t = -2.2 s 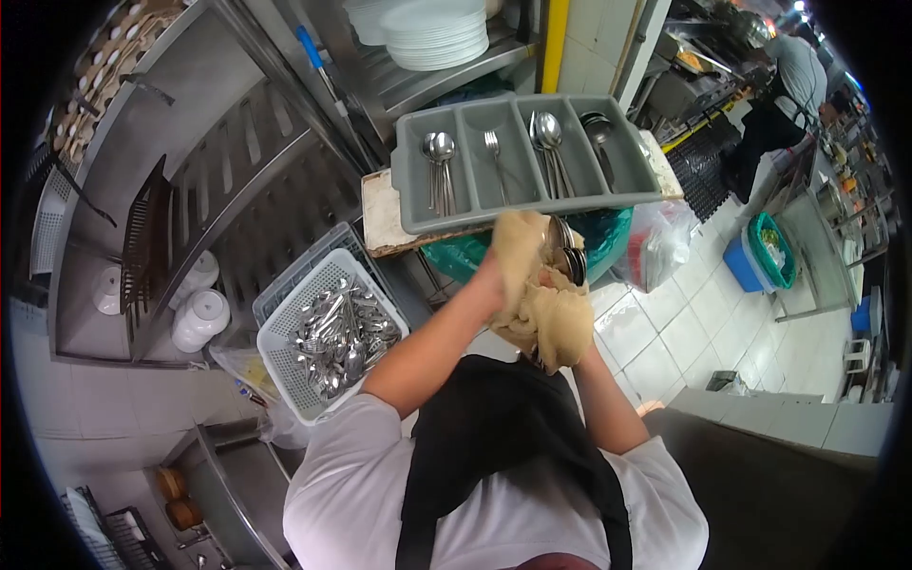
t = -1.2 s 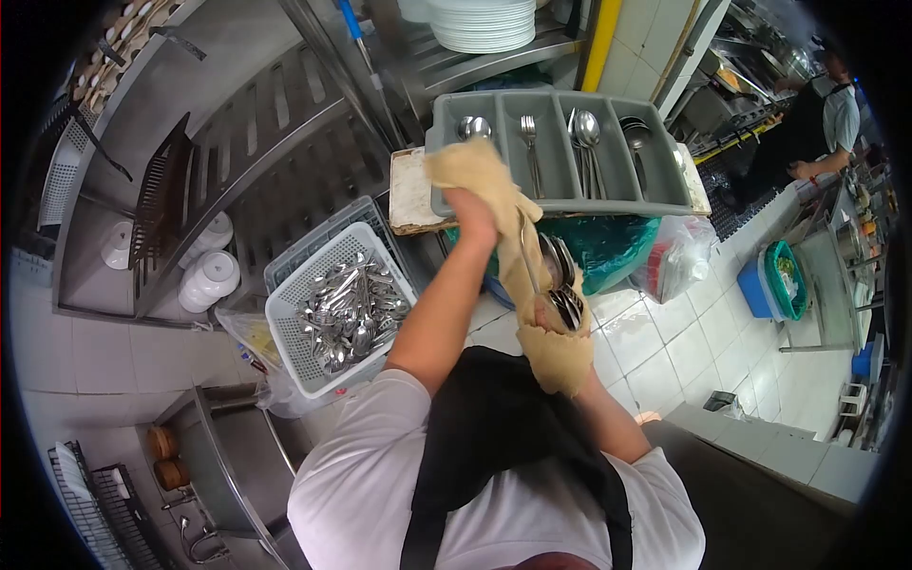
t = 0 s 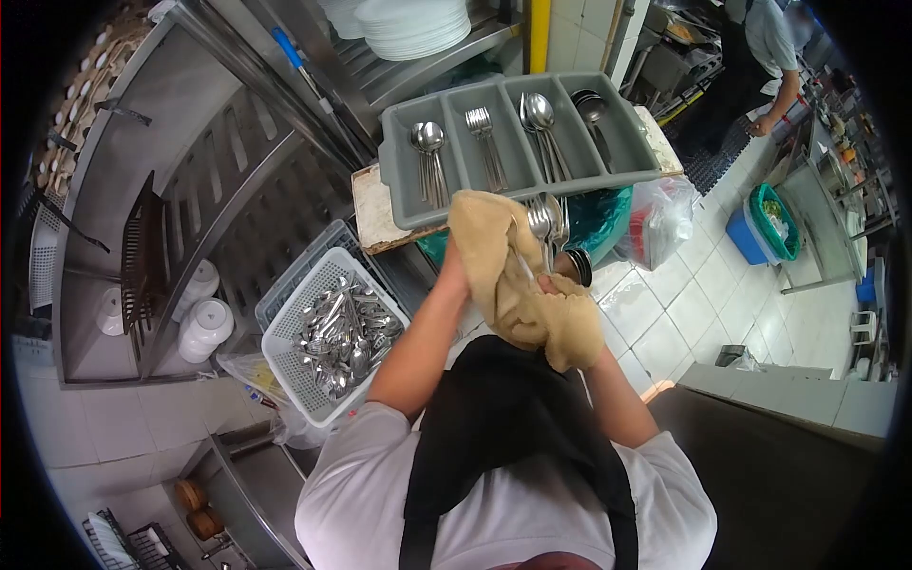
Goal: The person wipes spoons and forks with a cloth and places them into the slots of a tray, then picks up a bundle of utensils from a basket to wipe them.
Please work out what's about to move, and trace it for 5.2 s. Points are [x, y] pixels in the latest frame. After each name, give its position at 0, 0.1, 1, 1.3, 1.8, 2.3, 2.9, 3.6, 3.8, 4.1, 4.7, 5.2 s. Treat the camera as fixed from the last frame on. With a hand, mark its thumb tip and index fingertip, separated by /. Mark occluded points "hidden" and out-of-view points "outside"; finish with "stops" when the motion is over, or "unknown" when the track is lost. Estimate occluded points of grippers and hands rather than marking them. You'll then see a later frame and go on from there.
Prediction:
tan cloth: [519, 285] [519, 289] [510, 285] [507, 288] [509, 293] [501, 282] [506, 270] [476, 263] [533, 316] [541, 306] [523, 291] [502, 291]
bundle of spoons and forks: [559, 239] [560, 245] [543, 233] [537, 235] [535, 240] [519, 246] [505, 289] [539, 298] [551, 259] [561, 251] [563, 282] [545, 308]
steel spoon: [524, 268] [529, 277] [450, 191] [444, 219] [454, 202] hidden hidden hidden hidden hidden hidden hidden
steel fork: hidden hidden hidden hidden hidden hidden hidden [507, 247] [513, 223] [501, 203] hidden hidden
steel fork: hidden hidden hidden hidden hidden hidden hidden hidden hidden hidden [530, 247] [528, 268]
left hand: [502, 227]/[503, 215] [498, 258]/[506, 239] [467, 207]/[482, 205] [482, 234]/[488, 233] [490, 240]/[503, 237] [482, 227]/[491, 216] [466, 212]/[492, 208] [419, 174]/[449, 166] [522, 244]/[535, 242] [544, 262]/[540, 250] [501, 229]/[502, 218] [478, 240]/[481, 219]
right hand: [548, 325]/[538, 303] [561, 323]/[548, 302] [513, 289]/[516, 265] [505, 279]/[514, 263] [504, 282]/[515, 263] [505, 300]/[500, 288] [500, 328]/[508, 302] [521, 333]/[525, 310] [530, 310]/[541, 282] [539, 293]/[547, 273] [550, 304]/[556, 286] [537, 342]/[543, 315]

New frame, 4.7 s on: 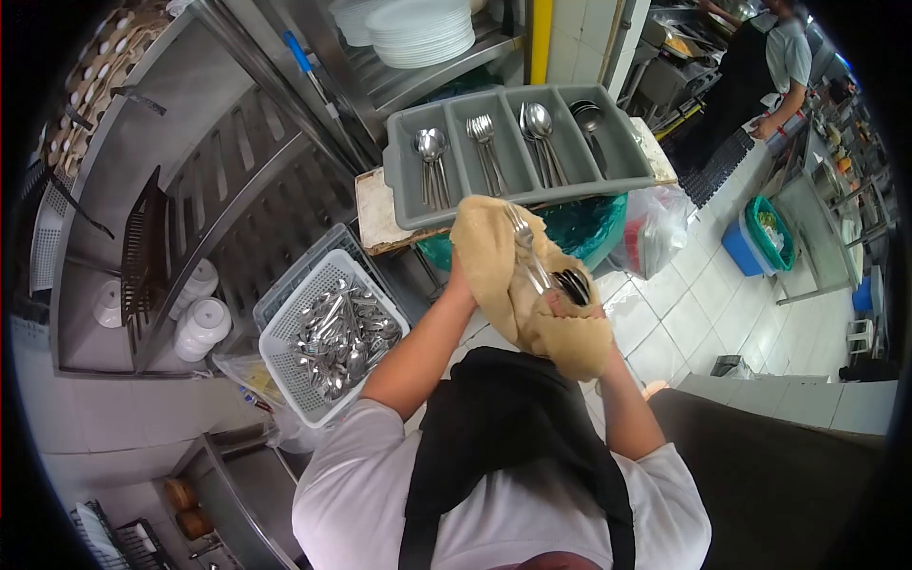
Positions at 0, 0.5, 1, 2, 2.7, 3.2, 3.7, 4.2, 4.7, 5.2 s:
tan cloth: [520, 288] [500, 287] [515, 301] [507, 283] [517, 291] [519, 321] [507, 319] [499, 282] [489, 297] [469, 249]
bundle of spoons and forks: [559, 279] [541, 304] [542, 285] [541, 290] [540, 282] [551, 288] [564, 276] [539, 260] [537, 274] [535, 252]
steel spoon: hidden [512, 295] [466, 215] [422, 163] [422, 163] [422, 163] [422, 163] [422, 163] [422, 163] hidden
steel fork: [527, 245] [525, 266] [545, 233] [522, 238] [486, 193] hidden hidden hidden hidden hidden
steel spoon: hidden hidden hidden hidden hidden hidden [529, 312] [505, 287] [511, 306] [489, 274]
left hand: [499, 229]/[501, 218] [478, 238]/[481, 218] [507, 255]/[507, 240] [481, 228]/[500, 217] [510, 244]/[526, 234] [546, 293]/[549, 273] [485, 281]/[497, 272] [485, 212]/[494, 205] [458, 292]/[476, 262] [422, 196]/[441, 176]
right hand: [546, 300]/[552, 283] [533, 338]/[539, 312] [521, 293]/[519, 280] [525, 313]/[528, 297] [517, 294]/[521, 275] [538, 370]/[531, 335] [556, 332]/[554, 320] [513, 300]/[505, 307] [546, 325]/[549, 334] [510, 303]/[509, 310]

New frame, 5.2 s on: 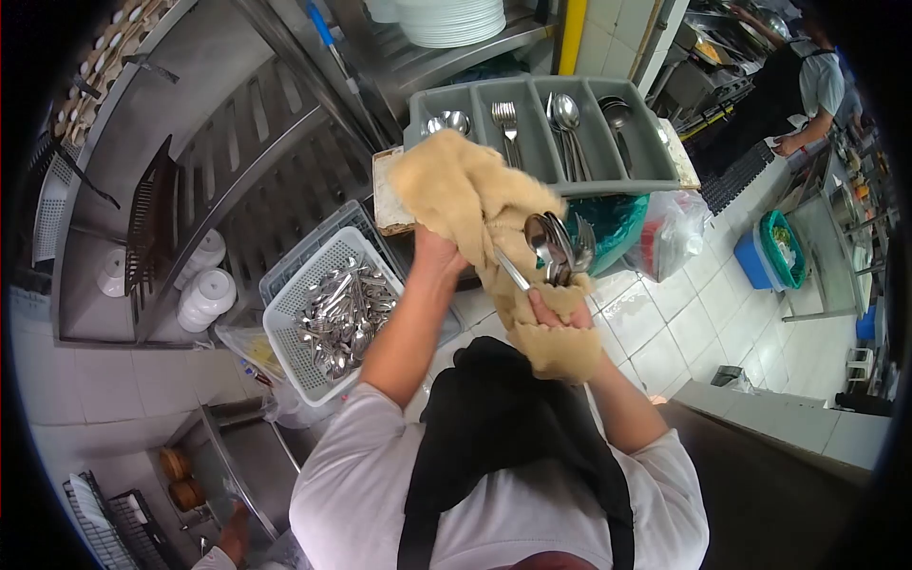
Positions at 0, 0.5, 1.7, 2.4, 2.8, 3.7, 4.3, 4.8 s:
tan cloth: [492, 239] [536, 292] [511, 330] [517, 267] [517, 274] [531, 266] [523, 270] [485, 264]
bundle of spoons and forks: [559, 248] [574, 229] [530, 299] [546, 276] [551, 288] [585, 232] [577, 237] [570, 247]
steel spoon: [510, 268] [511, 199] hidden hidden hidden hidden hidden hidden
steel spoon: hidden hidden [530, 340] [496, 223] [481, 198] [449, 145] hidden hidden
steel fork: hidden hidden hidden hidden hidden [560, 220] [522, 277] [513, 239]
left hand: [448, 180]/[468, 161] [539, 278]/[538, 257] [480, 330]/[511, 305] [490, 190]/[505, 192] [486, 207]/[502, 204] [496, 199]/[515, 200] [483, 203]/[508, 204] [481, 188]/[486, 180]
right hand: [529, 298]/[527, 305] [547, 270]/[541, 260] [548, 343]/[552, 324] [517, 315]/[522, 317] [525, 321]/[530, 318] [560, 263]/[545, 267] [559, 275]/[549, 278] [541, 297]/[542, 289]

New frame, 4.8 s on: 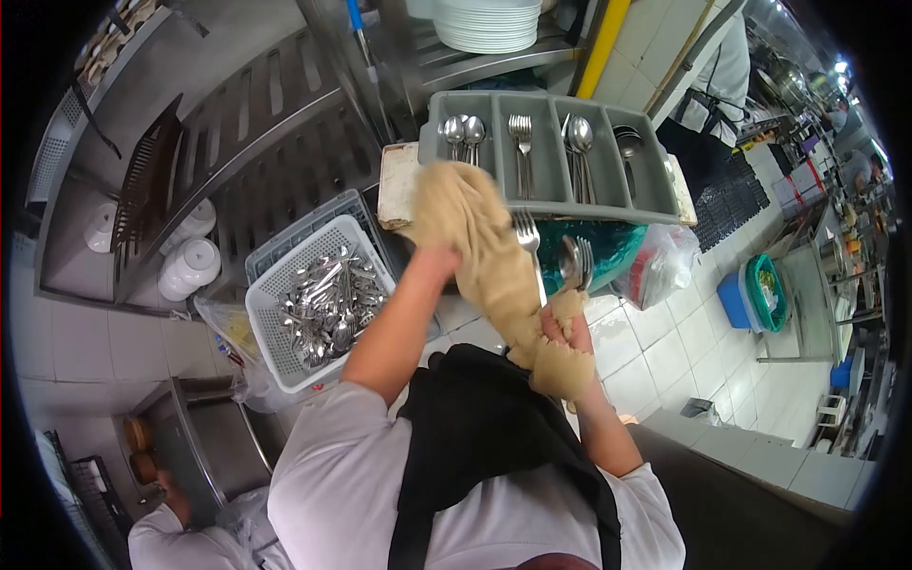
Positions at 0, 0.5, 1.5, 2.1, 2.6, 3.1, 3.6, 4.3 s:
tan cloth: [492, 271] [471, 261] [517, 293] [518, 337] [510, 261] [510, 259] [500, 270] [506, 269]
bundle of spoons and forks: [576, 265] [554, 260] [544, 250] [550, 285] [564, 227] [565, 226] hidden hidden
steel fork: [532, 251] [502, 248] [492, 146] stops
steel spoon: hidden hidden hidden [543, 334] [510, 246] [467, 148] hidden hidden
left hand: [498, 196]/[503, 189] [495, 210]/[489, 196] [533, 259]/[528, 235] [490, 318]/[510, 310] [522, 228]/[515, 205] [511, 228]/[500, 213] [515, 244]/[512, 228] [522, 235]/[521, 212]
right hand: [543, 310]/[543, 302] [525, 308]/[523, 303] [532, 289]/[523, 284] [576, 329]/[575, 301] [529, 275]/[536, 252] [548, 264]/[532, 251] [539, 289]/[540, 275] [540, 292]/[529, 280]

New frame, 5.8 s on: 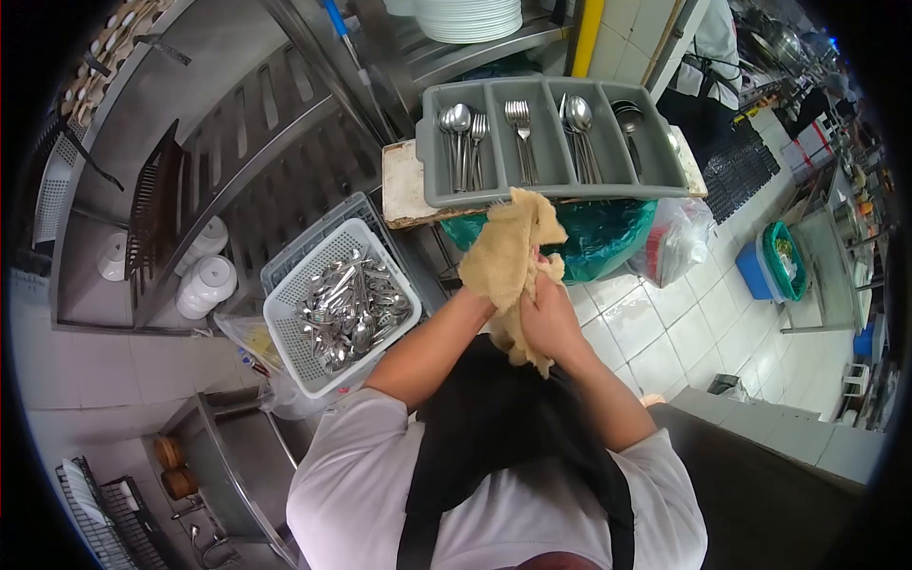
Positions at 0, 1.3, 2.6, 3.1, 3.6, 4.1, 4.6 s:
tan cloth: [513, 268] [545, 268] [750, 362] [714, 280] [558, 209] [497, 221] [502, 221]
bunch of steel utensils: hidden hidden hidden hidden hidden [339, 329] [357, 319]
left hand: [525, 233]/[532, 221] [550, 224]/[554, 207] [473, 139]/[468, 139] [553, 113]/[529, 104] [474, 342]/[463, 327] [324, 326]/[327, 319] [348, 307]/[354, 304]
right hand: [523, 290]/[525, 276] [575, 267]/[555, 274] [730, 339]/[736, 338] [691, 239]/[687, 235] [566, 160]/[561, 159] [500, 138]/[493, 140] [498, 139]/[500, 141]

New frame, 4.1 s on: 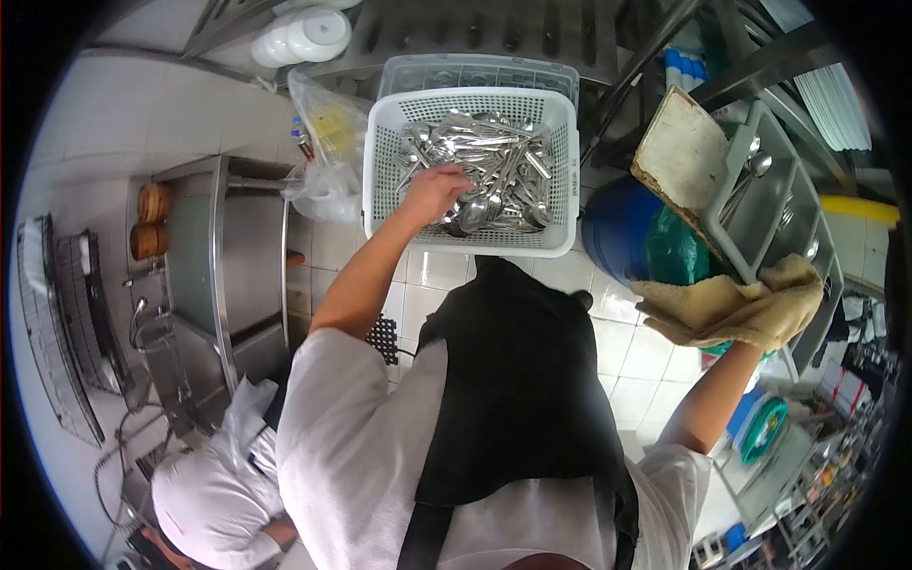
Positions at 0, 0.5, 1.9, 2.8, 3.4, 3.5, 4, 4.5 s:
bunch of steel utensils: [477, 208] [497, 205] [494, 200] [492, 153] [482, 215] [485, 219] [481, 151] [470, 157]
left hand: [461, 190]/[470, 186] [495, 185]/[507, 188] [497, 193]/[508, 188] [501, 172]/[488, 164] [472, 196]/[487, 202] [476, 201]/[492, 206] [485, 172]/[490, 164] [465, 169]/[471, 157]
right hand: [806, 275]/[799, 263] [796, 257]/[791, 251] [791, 264]/[789, 254] [787, 269]/[789, 261] [789, 259]/[797, 251] [789, 256]/[796, 250] [789, 260]/[793, 255] [796, 267]/[798, 268]

